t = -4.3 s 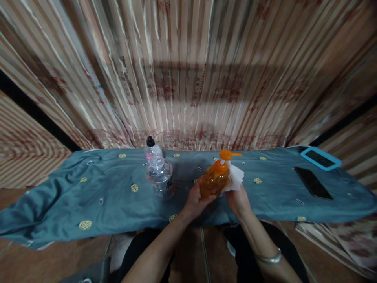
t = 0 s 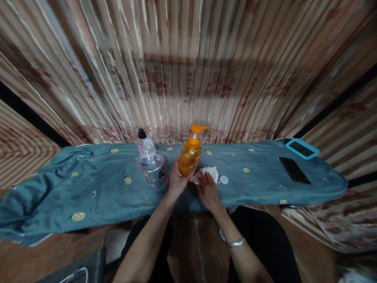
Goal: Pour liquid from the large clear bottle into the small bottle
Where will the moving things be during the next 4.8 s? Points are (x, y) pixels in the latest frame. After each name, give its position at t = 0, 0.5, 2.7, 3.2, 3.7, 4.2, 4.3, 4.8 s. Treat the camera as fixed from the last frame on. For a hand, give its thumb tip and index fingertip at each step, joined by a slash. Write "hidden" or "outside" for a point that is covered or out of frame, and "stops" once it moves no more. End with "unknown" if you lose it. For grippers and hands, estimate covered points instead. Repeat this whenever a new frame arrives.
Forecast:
orange pump bottle: (190, 155) hidden (237, 141) stops
white tissue: (206, 175) (204, 181) (205, 178) (204, 181) (201, 185) stops
right hand: (194, 183)/(199, 173) (207, 172)/(211, 161) (234, 149)/(242, 144) (213, 174)/(215, 168) (206, 171)/(209, 165) (192, 164)/(193, 155) (179, 154)/(180, 145) (142, 139)/(143, 135)

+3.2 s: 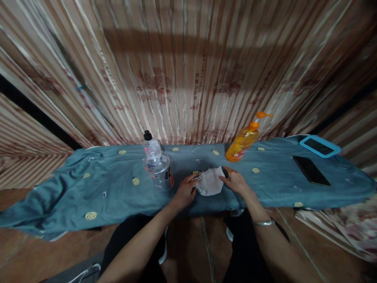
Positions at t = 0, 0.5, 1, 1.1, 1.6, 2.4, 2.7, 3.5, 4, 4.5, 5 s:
white tissue: (210, 182) (207, 186) (207, 186) (207, 186) (207, 186) (207, 186) (207, 186) (209, 188) (208, 187) (206, 187) (205, 189)
small clear bottle with pink label: (151, 147) (151, 147) (151, 147) (151, 147) (151, 150) (212, 166) (214, 170) (214, 170) (215, 169) (212, 169) (212, 171)
black bottle cap: (148, 135) (148, 135) (148, 135) (148, 135) (149, 138) (226, 147) (226, 152) (224, 153) (223, 151) (221, 152) (219, 156)
left hand: (193, 190)/(201, 184) (185, 208)/(186, 191) (206, 201)/(210, 195) (209, 198)/(211, 194) (208, 200)/(210, 193) (206, 183)/(195, 165) (212, 187)/(199, 165) (195, 187)/(201, 181) (197, 185)/(199, 187) (193, 186)/(197, 181) (217, 183)/(208, 165)
right hand: (219, 174)/(222, 168) (213, 171)/(215, 164) (198, 165)/(199, 155) (185, 154)/(185, 145) (148, 140)/(148, 136) (218, 158)/(219, 153) (219, 164)/(221, 156) (216, 166)/(218, 158) (215, 164)/(218, 158) (213, 165)/(215, 157) (214, 166)/(216, 154)

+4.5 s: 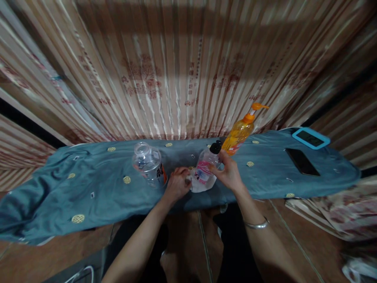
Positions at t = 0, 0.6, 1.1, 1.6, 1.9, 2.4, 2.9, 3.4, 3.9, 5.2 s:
black bottle cap: (216, 147) (213, 151) (212, 152) (213, 156) (213, 155) (213, 155) (214, 154) (215, 154) (214, 154) (236, 173)
left hand: (187, 182)/(191, 177) (212, 178)/(202, 160) (213, 179)/(203, 165) (213, 180)/(205, 166) (213, 179)/(205, 164) (213, 180)/(205, 165) (213, 179)/(205, 165) (213, 179)/(205, 165) (213, 179)/(205, 165) (213, 179)/(202, 163)
right hand: (207, 161)/(209, 152) (209, 161)/(210, 149) (206, 156)/(206, 151) (209, 161)/(204, 155) (211, 159)/(208, 151) (212, 161)/(207, 155) (212, 160)/(209, 152) (212, 159)/(210, 149) (212, 158)/(212, 147) (234, 164)/(237, 159)

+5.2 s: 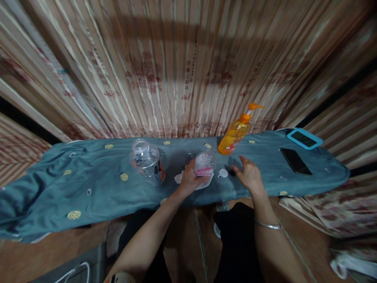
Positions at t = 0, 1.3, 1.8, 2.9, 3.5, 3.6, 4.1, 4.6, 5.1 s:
large clear bottle with orange label: (148, 163) (148, 163) (151, 164) (165, 155) (166, 158) (164, 158) (162, 163) (159, 165) (160, 166)
right hand: (230, 163)/(234, 158) (152, 172)/(159, 154) (146, 165)/(152, 158) (200, 173)/(201, 167) (199, 174)/(203, 169) (199, 175)/(203, 170) (198, 176)/(201, 170) stops

